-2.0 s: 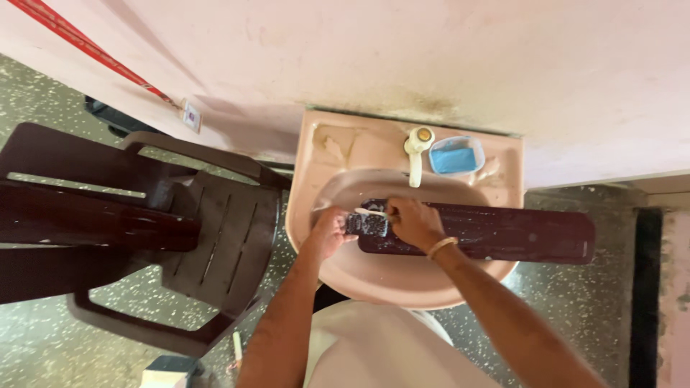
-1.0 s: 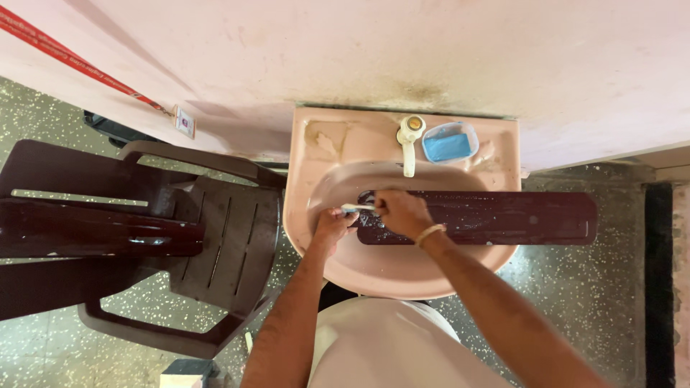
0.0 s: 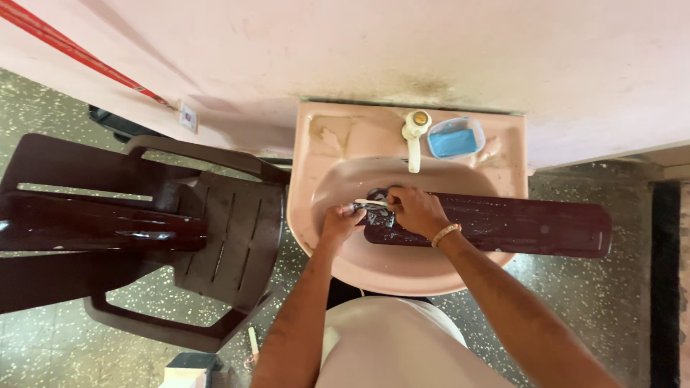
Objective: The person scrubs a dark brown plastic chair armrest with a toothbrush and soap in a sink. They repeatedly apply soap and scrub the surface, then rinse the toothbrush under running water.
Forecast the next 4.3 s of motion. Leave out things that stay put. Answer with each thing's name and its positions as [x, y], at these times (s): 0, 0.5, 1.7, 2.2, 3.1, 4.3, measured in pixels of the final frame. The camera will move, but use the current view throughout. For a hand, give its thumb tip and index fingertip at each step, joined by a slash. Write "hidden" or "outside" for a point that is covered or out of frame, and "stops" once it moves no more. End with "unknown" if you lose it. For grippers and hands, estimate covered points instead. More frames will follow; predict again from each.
long dark brown blade-shaped panel: [485, 223] [480, 218] [481, 215] [486, 213] [484, 220] [479, 208]
white and green toothbrush: [385, 204] [417, 202] [390, 201] [408, 220] [390, 219] [391, 228]
left hand: [363, 211]/[363, 211] [359, 211]/[354, 206] [360, 211]/[354, 208] [360, 209]/[360, 213] [357, 204]/[357, 206] [353, 201]/[351, 199]
right hand: [394, 205]/[392, 204] [427, 207]/[426, 207] [401, 200]/[402, 201] [411, 230]/[415, 228] [390, 235]/[394, 232] [396, 246]/[398, 238]

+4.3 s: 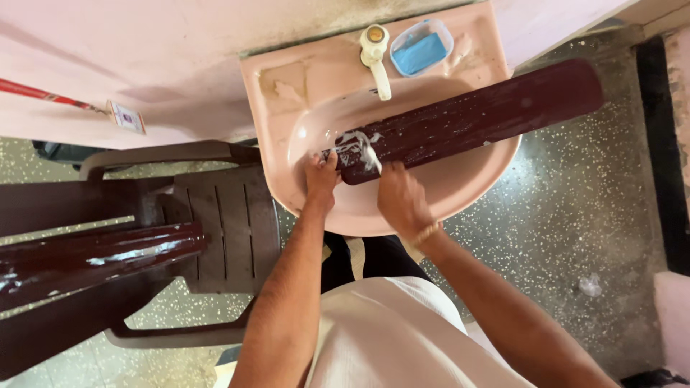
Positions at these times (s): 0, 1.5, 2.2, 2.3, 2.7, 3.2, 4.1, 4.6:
white and green toothbrush: [379, 168] [391, 164] [381, 155] [385, 151] [403, 135] [392, 155] [373, 158] [372, 149]
right hand: [390, 185]/[390, 177] [399, 156]/[397, 159] [395, 153]/[393, 158] [394, 151]/[392, 156] [415, 139]/[411, 143] [408, 143]/[404, 145] [393, 150]/[388, 157] [385, 151]/[381, 155]

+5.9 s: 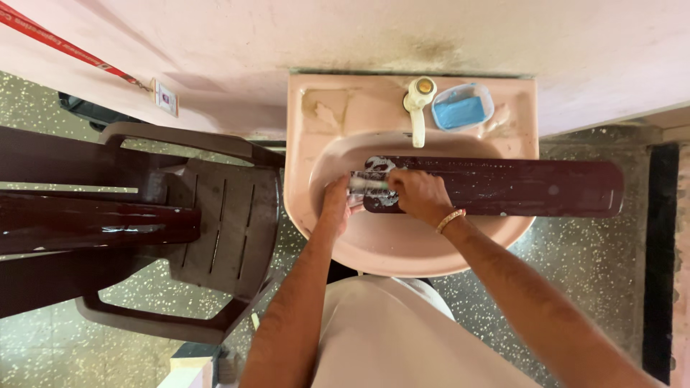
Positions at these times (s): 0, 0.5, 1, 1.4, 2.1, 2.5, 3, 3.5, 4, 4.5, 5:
white and green toothbrush: [385, 184] [388, 181] [381, 182] [380, 188] [384, 178] [381, 187] [384, 195] [384, 191] [393, 186] [400, 199] [403, 202]
left hand: [347, 174]/[356, 177] [342, 172]/[355, 180] [344, 172]/[357, 181] [343, 174]/[354, 181] [345, 178]/[355, 183] [346, 180]/[355, 183] [347, 180]/[354, 186] [347, 180]/[356, 187] [358, 182]/[361, 186] stops
right hand: [397, 186]/[394, 188] [397, 184]/[396, 184] [393, 185]/[391, 186] [391, 188]/[389, 190] [393, 183]/[392, 183] [392, 188]/[391, 187] [392, 194]/[390, 194] [393, 194]/[392, 194] [400, 192]/[401, 192] [409, 192]/[409, 191] [413, 198]/[413, 202]

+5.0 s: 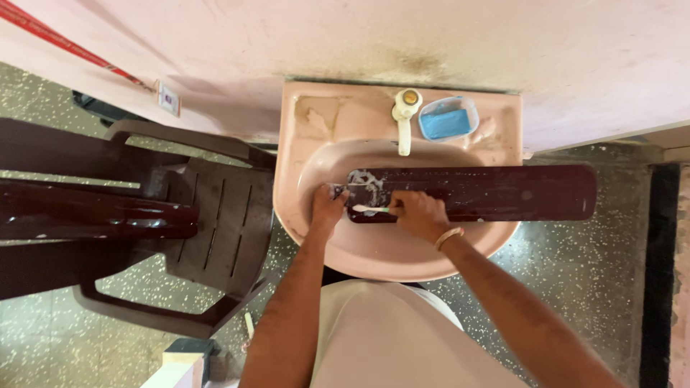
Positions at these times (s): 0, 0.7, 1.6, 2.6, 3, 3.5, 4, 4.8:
long dark brown blade-shaped panel: [470, 194] [465, 190] [463, 190] [462, 193] [466, 186] [462, 181] stops
white and green toothbrush: [385, 209] [384, 204] [388, 193] [392, 198] [393, 211] [376, 209] [373, 207] [374, 213]

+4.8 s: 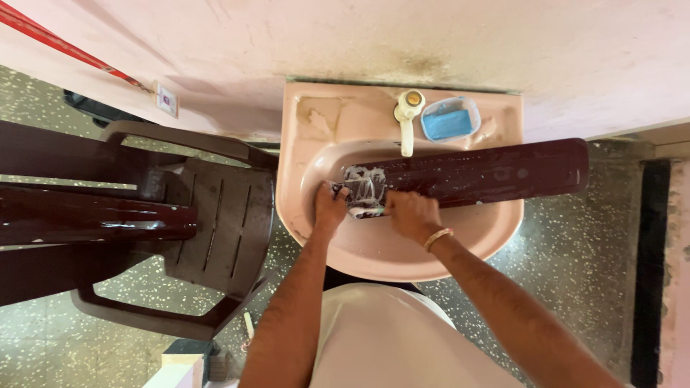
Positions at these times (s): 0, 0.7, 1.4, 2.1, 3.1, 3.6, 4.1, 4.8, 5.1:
white and green toothbrush: [381, 210] [377, 203] [394, 207] [415, 199] [413, 194] [405, 199] [394, 193] [375, 198] [360, 207]
left hand: [347, 189]/[339, 185] [345, 187]/[336, 181] [347, 186]/[337, 181] [347, 189]/[340, 187] [362, 196]/[348, 188] [363, 204]/[352, 192] [362, 202]/[352, 193] [363, 205]/[355, 196] [361, 203]/[355, 197]
right hand: [393, 206]/[391, 211] [387, 209]/[386, 210] [407, 203]/[405, 207] [429, 203]/[429, 209] [412, 210]/[407, 205] [401, 213]/[391, 194] [392, 203]/[386, 194] [378, 206]/[369, 195] [372, 208]/[363, 199]

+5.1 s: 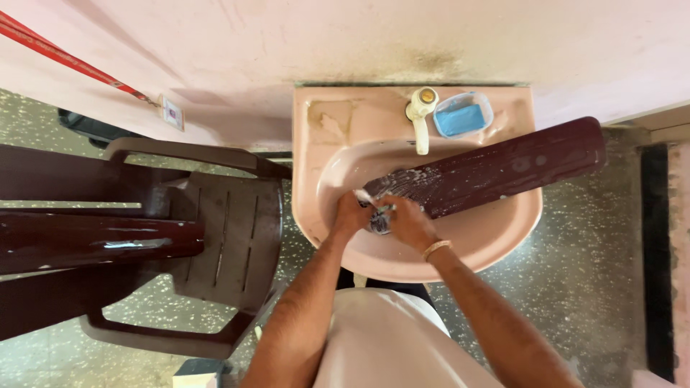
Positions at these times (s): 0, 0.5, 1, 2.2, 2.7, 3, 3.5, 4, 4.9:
white and green toothbrush: [382, 208] [398, 204] [407, 205] [438, 190] [410, 203] [421, 196] [391, 208] [414, 209] [413, 212]
right hand: [395, 209]/[384, 200] [415, 209]/[405, 199] [424, 210]/[414, 201] [433, 211]/[427, 190] [425, 210]/[413, 196] [423, 213]/[416, 194] [410, 214]/[401, 195] [444, 205]/[437, 195] [432, 219]/[426, 202]

